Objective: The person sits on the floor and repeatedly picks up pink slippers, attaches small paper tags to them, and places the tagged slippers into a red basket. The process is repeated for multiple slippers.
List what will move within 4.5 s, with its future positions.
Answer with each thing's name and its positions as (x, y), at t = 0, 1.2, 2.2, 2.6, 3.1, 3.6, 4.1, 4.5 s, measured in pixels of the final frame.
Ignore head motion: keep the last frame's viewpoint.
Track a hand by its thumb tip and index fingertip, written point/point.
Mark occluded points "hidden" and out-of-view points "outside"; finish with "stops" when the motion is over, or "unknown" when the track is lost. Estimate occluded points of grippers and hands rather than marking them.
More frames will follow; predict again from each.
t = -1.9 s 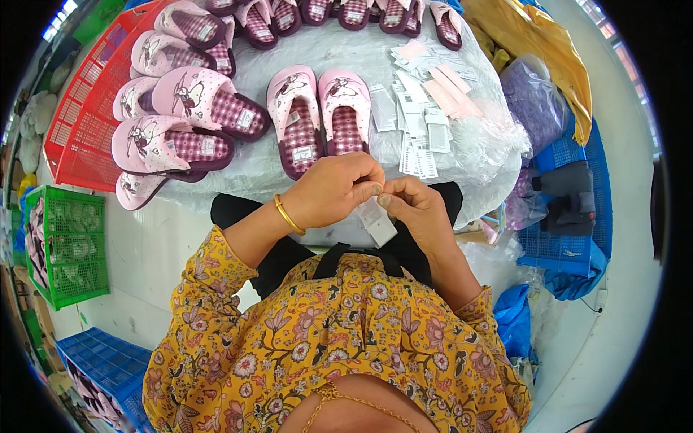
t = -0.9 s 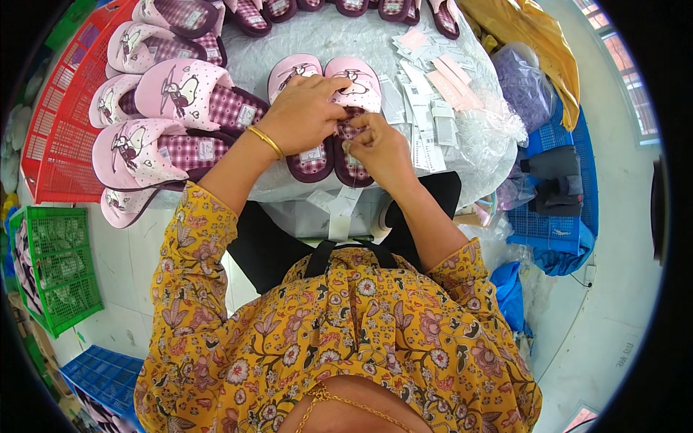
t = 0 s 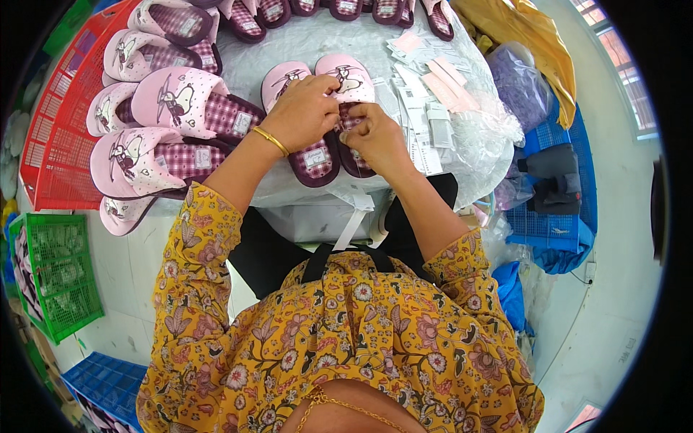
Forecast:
bunch of paper tags on a string: (354, 216) (352, 214) (327, 210) (328, 207) (337, 208) stops
left hand: (334, 118)/(333, 114) (331, 118)/(340, 115) (337, 101)/(340, 94) (305, 121)/(313, 113) (314, 127)/(325, 108) (313, 122)/(325, 110) (314, 109)/(323, 99) (306, 101)/(313, 92)
right hand: (345, 140)/(353, 120) (343, 135)/(352, 118) (341, 119)/(340, 111) (350, 113)/(346, 111) (330, 129)/(337, 114) (334, 123)/(340, 108) (330, 122)/(336, 109) (359, 192)/(365, 172)

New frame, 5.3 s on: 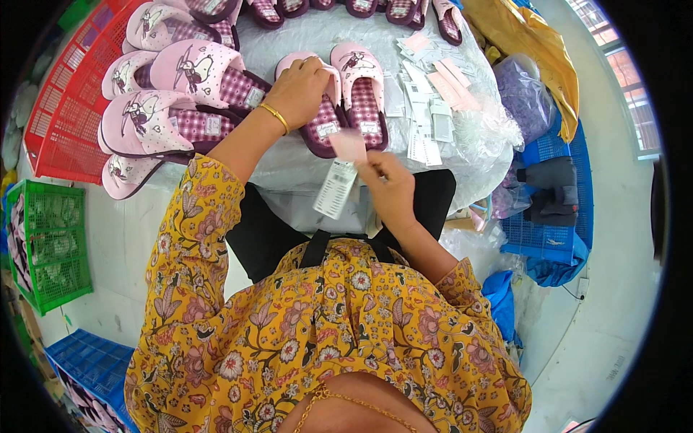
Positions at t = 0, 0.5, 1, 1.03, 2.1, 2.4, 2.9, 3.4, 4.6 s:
bunch of paper tags on a string: (340, 179) (350, 138) (349, 158) (345, 152) (330, 136) (324, 141) (325, 141) (344, 142) (345, 151)
left hand: (315, 87)/(323, 78) (317, 85)/(320, 78) (327, 83)/(325, 80) (328, 85)/(327, 81) (323, 114)/(333, 111) (319, 115)/(329, 109) (334, 94)/(340, 89) (350, 112)/(352, 106) (355, 117)/(356, 110)
right hand: (361, 161)/(363, 158) (376, 140)/(368, 123) (376, 133)/(373, 125) (377, 134)/(376, 126) (349, 132)/(349, 126) (341, 135)/(343, 134) (351, 125)/(357, 121) (364, 119)/(366, 111) (364, 113)/(370, 110)

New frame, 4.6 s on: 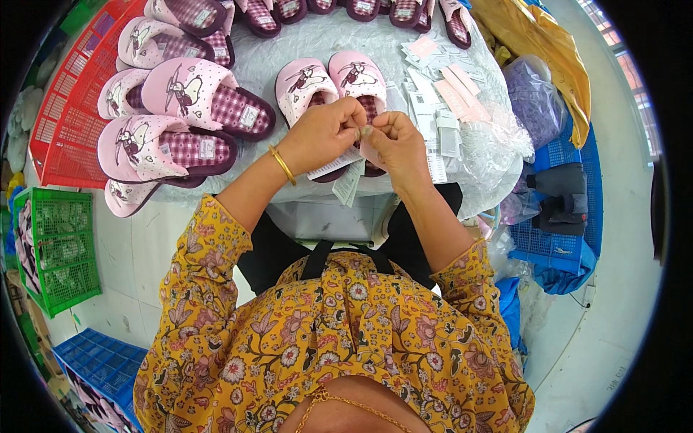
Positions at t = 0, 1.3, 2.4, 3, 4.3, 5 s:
pink slipper with plaid insole: (307, 106) (307, 106) outside hidden hidden hidden
pink slipper with plaid insole: (362, 105) (362, 105) outside hidden hidden hidden
bunch of paper tags on a string: (345, 170) (355, 157) hidden hidden hidden hidden
pink slipper with plaid insole: (207, 96) (207, 96) (207, 96) (199, 93) (349, 116) (349, 116)
pink slipper with plaid insole: (165, 148) (165, 148) (165, 148) (165, 148) (293, 103) (299, 101)
left hand: (355, 134)/(357, 126) (326, 118)/(326, 108) (294, 139)/(291, 133) (165, 186)/(140, 188) (254, 121)/(250, 105) (250, 123)/(244, 109)
right hand: (365, 129)/(372, 126) (364, 129)/(369, 118) outside (196, 141)/(182, 89) (422, 60)/(433, 47) (438, 46)/(441, 42)

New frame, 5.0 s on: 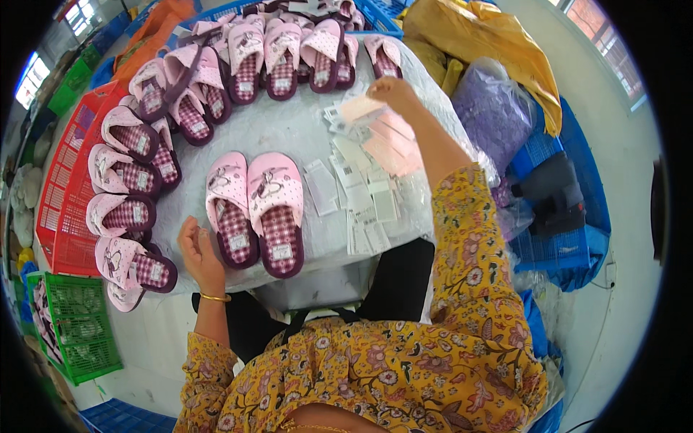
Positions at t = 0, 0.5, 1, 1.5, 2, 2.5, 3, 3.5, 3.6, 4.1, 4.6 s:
pink paper tag: (361, 107) (365, 201) (435, 189) (435, 193) (432, 192) (416, 256) (398, 263) (394, 280) (392, 278) (392, 276) (392, 269)
thin tag string: hidden hidden (423, 233) (420, 257) (423, 267) (426, 276) (402, 288) (404, 278) (401, 276) (404, 281) (404, 297)
left hand: (201, 232)/(195, 220) (350, 199)/(347, 180) (433, 179)/(430, 180) (430, 185)/(428, 189) (430, 187)/(417, 188) (409, 238)/(416, 240) (387, 241)/(389, 262) (384, 260)/(390, 273) (382, 258)/(389, 272) (386, 262)/(391, 263) (382, 259)/(386, 258)
right hand: (367, 97)/(370, 90) (370, 176)/(368, 170) (422, 238)/(426, 231) (407, 278)/(409, 276) (374, 321)/(376, 317) (423, 288)/(427, 284) (412, 297)/(409, 277) (417, 259)/(409, 253) (417, 257)/(412, 255) (426, 253)/(421, 250) (406, 278)/(412, 253)

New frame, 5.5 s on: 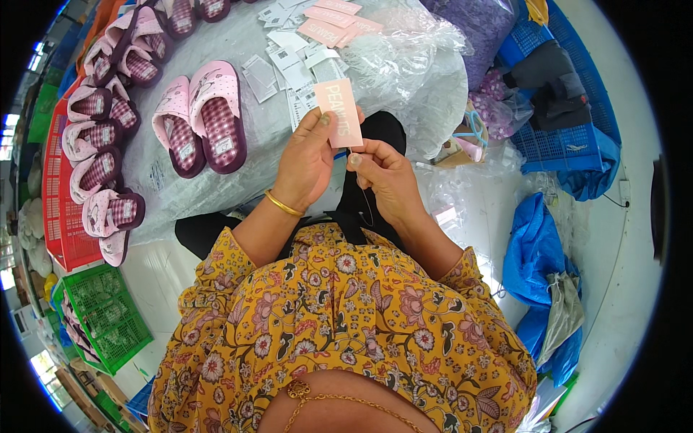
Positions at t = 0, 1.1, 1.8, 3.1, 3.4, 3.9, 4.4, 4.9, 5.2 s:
pink paper tag: (338, 113) (345, 130) (325, 187) (333, 152) hidden hidden hidden hidden hidden
thin tag string: (363, 189) (364, 180) (344, 174) hidden hidden hidden hidden (346, 151) (336, 149)
long white barcode tag: (319, 102) (319, 102) (319, 102) (313, 101) (311, 131) (307, 142) (310, 174) (307, 168) (312, 172)
left hand: (327, 114)/(344, 104) (315, 122)/(354, 133) (333, 164)/(328, 161) (307, 127)/(301, 116) (304, 136)/(295, 128) (304, 162)/(294, 140) (313, 159)/(309, 148) (305, 142)/(306, 139) (308, 144)/(309, 143)
right hand: (354, 158)/(350, 148) (358, 150)/(358, 145) (354, 175)/(355, 159) (354, 131)/(362, 138) (357, 161)/(363, 167) (320, 159)/(321, 129) (331, 164)/(333, 158) (344, 136)/(343, 136) (333, 143)/(334, 145)

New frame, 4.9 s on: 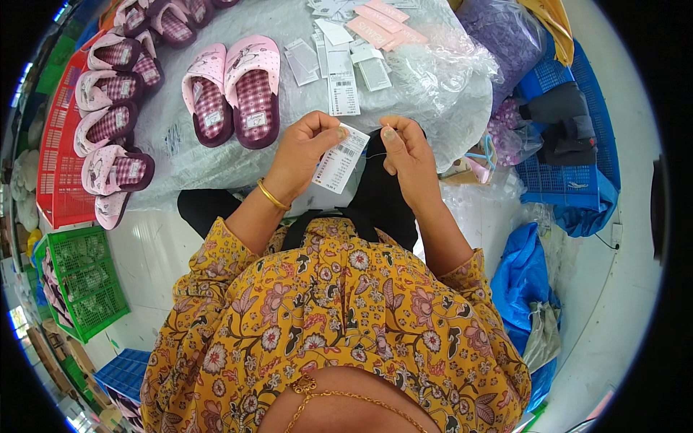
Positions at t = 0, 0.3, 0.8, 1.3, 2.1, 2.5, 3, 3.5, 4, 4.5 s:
thin tag string: (378, 149) (368, 145) (369, 139) (357, 150) (346, 163) (352, 150) (358, 117) hidden hidden hidden
long white barcode tag: (340, 158) (345, 162) (345, 161) (343, 160) (342, 166) (350, 147) (357, 123) (366, 115) (369, 122) (344, 130)
left hand: (341, 133)/(341, 130) (343, 135)/(343, 135) (343, 139)/(347, 139) (342, 141)/(345, 140) (338, 150)/(343, 152) (346, 150)/(343, 147) (357, 105)/(353, 104) (296, 56)/(291, 43) (297, 63)/(293, 47) (292, 30)/(291, 25)
right hand: (380, 134)/(376, 134) (367, 139)/(366, 141) (374, 129)/(369, 130) (358, 150)/(361, 139) (352, 165)/(354, 156) (357, 155)/(361, 143) (363, 126)/(363, 118) (380, 120)/(382, 111) (397, 126)/(395, 122) (369, 121)/(375, 106)

